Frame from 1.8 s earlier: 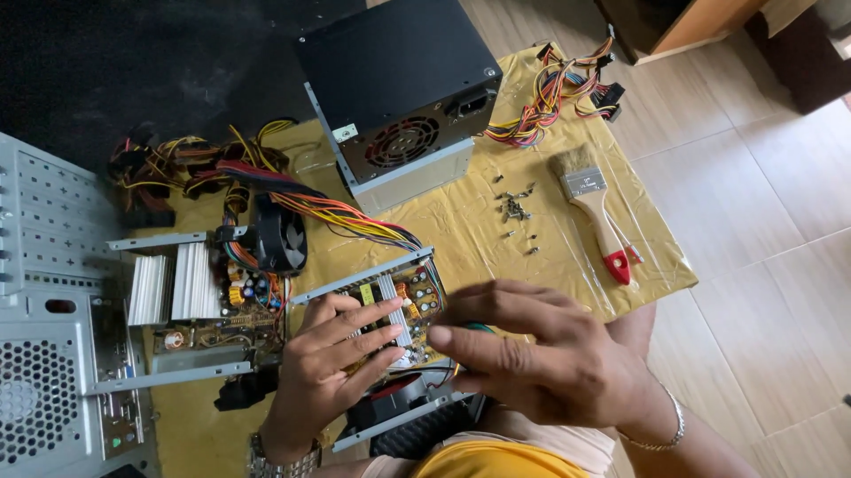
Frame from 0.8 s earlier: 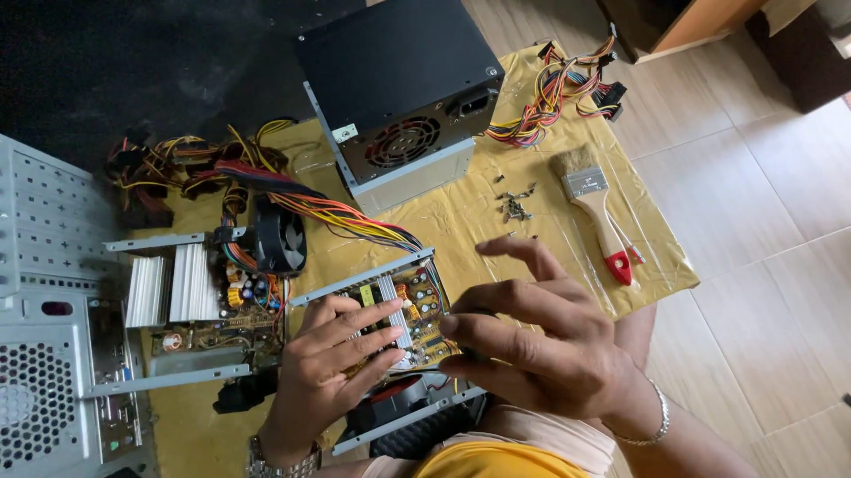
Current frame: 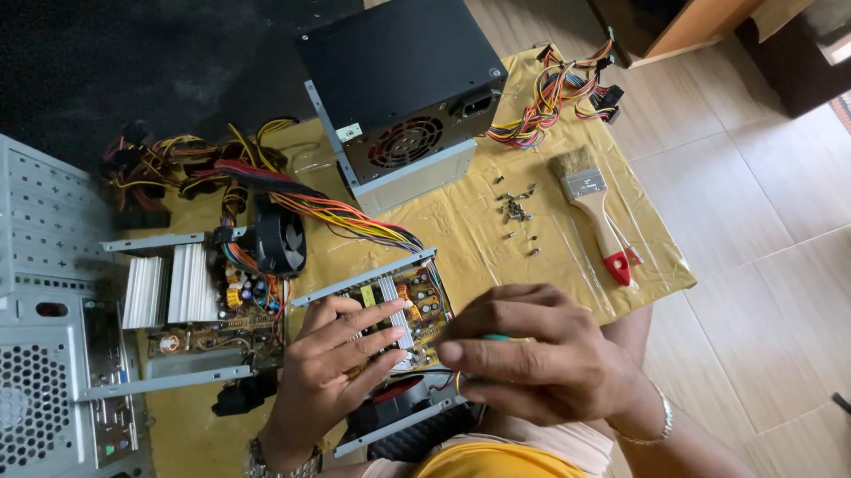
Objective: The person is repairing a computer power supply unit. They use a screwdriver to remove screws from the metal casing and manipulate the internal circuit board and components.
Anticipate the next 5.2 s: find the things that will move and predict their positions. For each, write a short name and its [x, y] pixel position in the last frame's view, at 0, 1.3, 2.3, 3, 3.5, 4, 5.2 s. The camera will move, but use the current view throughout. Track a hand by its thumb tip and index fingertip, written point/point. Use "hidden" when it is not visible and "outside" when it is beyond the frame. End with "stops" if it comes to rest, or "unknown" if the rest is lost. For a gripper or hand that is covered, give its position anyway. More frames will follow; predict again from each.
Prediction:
green-handled screwdriver: [489, 340] [484, 359] [681, 361] [640, 238] [658, 220] [630, 205] [653, 242]
left hand: [403, 351]/[406, 329] [405, 358]/[406, 332] [405, 372]/[402, 342] [347, 450]/[379, 395] [347, 432]/[377, 392] stops
right hand: [464, 394]/[443, 351] [450, 373]/[468, 315] [688, 376]/[850, 366] [645, 234]/[716, 223] [672, 216]/[756, 202] [639, 198]/[708, 180] [674, 231]/[744, 215]

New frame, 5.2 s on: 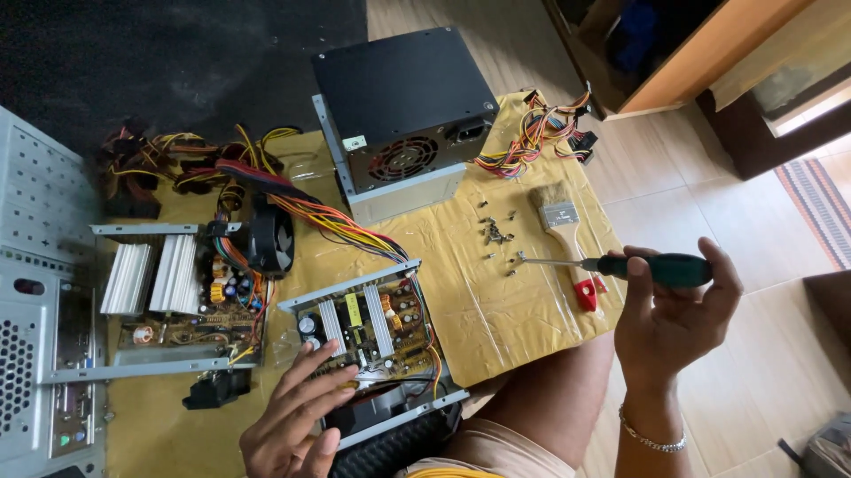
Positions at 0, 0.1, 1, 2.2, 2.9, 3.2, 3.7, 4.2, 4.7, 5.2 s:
green-handled screwdriver: [622, 267] [628, 271] [652, 294] [602, 302] [600, 303] [604, 328] [529, 388] [498, 396] [497, 378] [471, 369]
small silver screw: hidden hidden hidden hidden hidden hidden [329, 428] [322, 419] [325, 418] [292, 416]
left hand: [329, 424]/[355, 392] [331, 419]/[351, 385] [506, 281]/[504, 310] [471, 220]/[480, 243] [511, 264]/[510, 257] [363, 404]/[366, 387] [321, 440]/[329, 414] [313, 431]/[325, 410] [322, 434]/[321, 418] [282, 453]/[272, 410]
right hand: [640, 259]/[699, 247] [645, 264]/[703, 253] [671, 295]/[733, 279] [615, 315]/[663, 304] [623, 313]/[664, 302] [649, 330]/[694, 306] [597, 405]/[652, 349] [520, 393]/[514, 406] [542, 371]/[587, 327] [512, 371]/[569, 319]

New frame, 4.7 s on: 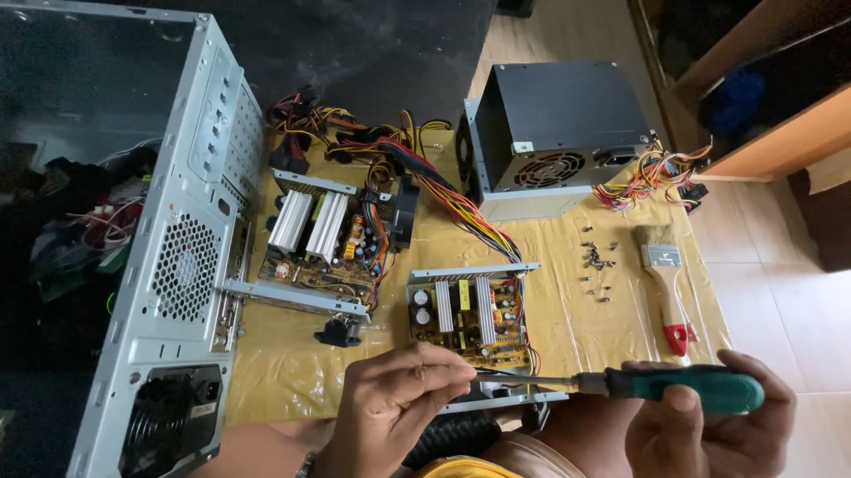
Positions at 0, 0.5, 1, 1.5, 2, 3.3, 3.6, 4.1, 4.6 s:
green-handled screwdriver: [625, 384] [605, 369] [507, 350] [486, 348] [455, 354] [423, 370] [420, 372] [429, 376] [420, 376]
open power supply with yellow circuit board and two narrow heatsinks: [473, 332] [473, 332] [466, 339] [463, 340] [457, 341] [435, 342] stops
small silver screw: [473, 376] [439, 367] [408, 369] [395, 369] [376, 370] hidden hidden hidden hidden
left hand: [466, 389]/[473, 374] [436, 394]/[434, 356] [368, 391]/[382, 378] [370, 392]/[387, 372] [366, 392]/[383, 377] [418, 391]/[423, 342] [418, 388]/[424, 345] [418, 384]/[440, 354] [405, 386]/[417, 351]
right hand: [686, 385]/[727, 358] [661, 376]/[720, 344] [523, 361]/[583, 305] [500, 361]/[546, 303] [472, 375]/[506, 303] [418, 402]/[433, 338] [423, 415]/[422, 358] [425, 413]/[427, 342] [419, 423]/[420, 350]

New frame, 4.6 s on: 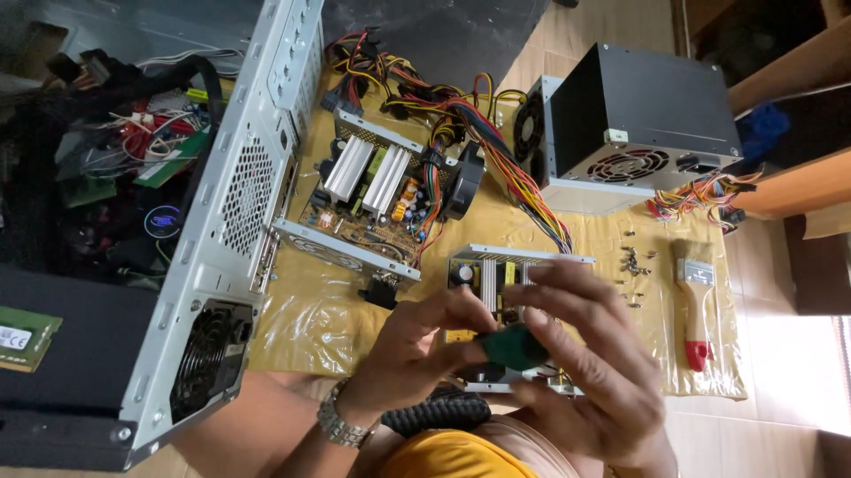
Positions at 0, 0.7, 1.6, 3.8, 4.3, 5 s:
green-handled screwdriver: [508, 348] [513, 353] [500, 360] [777, 328] [775, 319] [775, 343]
open power supply with yellow circuit board and two narrow heatsinks: [511, 317] [511, 317] [510, 320] hidden hidden [439, 316]
left hand: [483, 355]/[492, 322] [499, 383]/[508, 314] [461, 382]/[464, 330] unknown
right hand: [511, 395]/[529, 321] [494, 379]/[520, 330] [487, 379]/[509, 334] [796, 341]/outside [783, 329]/outside [801, 354]/outside

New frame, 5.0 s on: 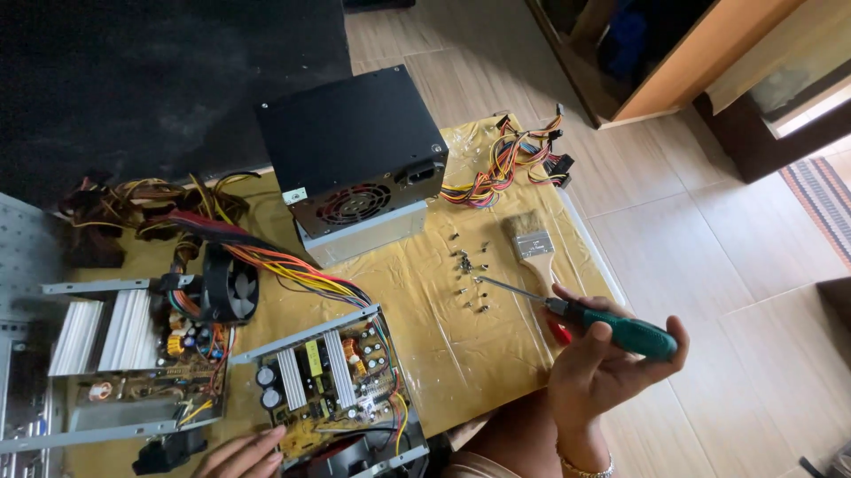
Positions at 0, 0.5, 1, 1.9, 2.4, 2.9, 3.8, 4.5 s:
green-handled screwdriver: [585, 317] [590, 316] [593, 313] [607, 328] [605, 397] [595, 419] [588, 417] [487, 366]
open power supply with yellow circuit board and two narrow heatsinks: [328, 398] [329, 401] [329, 401] [329, 401] [329, 401] [329, 401] [331, 405] [326, 434]
small silver screw: [479, 278] [480, 290] [483, 292] [478, 312] [432, 395] [412, 419] [423, 398] [398, 373]
left hand: outside/[288, 444] [461, 415]/[450, 386] [479, 347]/[474, 322] [479, 336]/[488, 286] [423, 421]/[437, 387] [407, 449]/[422, 428] outside/[377, 426] outside
right hand: [606, 322]/[670, 320] [619, 322]/[663, 307] [623, 318]/[667, 304] [652, 337]/[693, 313] [658, 415]/[731, 375] [646, 434]/[739, 399] [622, 434]/[768, 423] [476, 387]/[545, 357]

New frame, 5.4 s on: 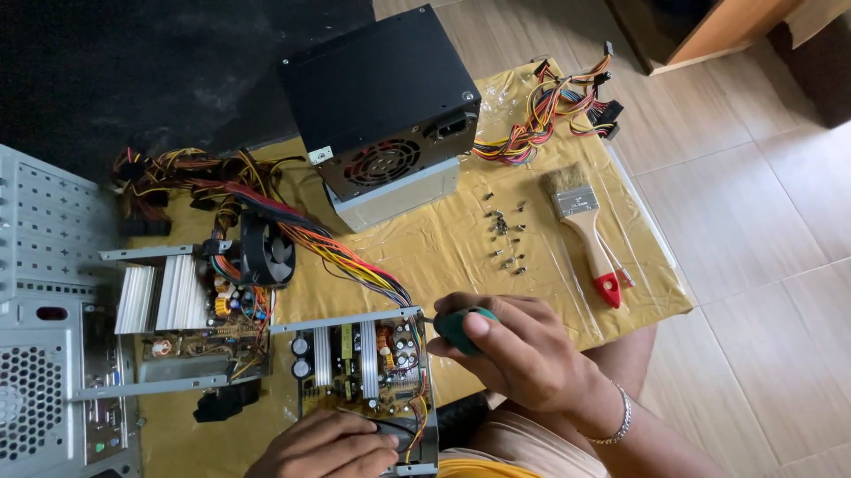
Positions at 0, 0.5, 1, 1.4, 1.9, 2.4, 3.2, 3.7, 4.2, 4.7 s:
green-handled screwdriver: [459, 328] [423, 341] [414, 354] [419, 345] [417, 361] [409, 350] [395, 334] [394, 350] [407, 327] [409, 313]
left hand: [385, 473]/[400, 454] outside/[391, 448] [363, 470]/[369, 448] [358, 477]/[369, 447] outside/[367, 449] outside/[372, 455] outside/[375, 455] [365, 474]/[374, 453] [366, 473]/[372, 446] outside/[370, 452]
right hand: [436, 347]/[473, 320] [437, 362]/[428, 318] [397, 377]/[400, 327] [408, 388]/[378, 349] [415, 408]/[370, 366] [402, 398]/[364, 340] [397, 382]/[352, 329] [378, 378]/[367, 324] [376, 355]/[386, 307] [384, 337]/[384, 294]

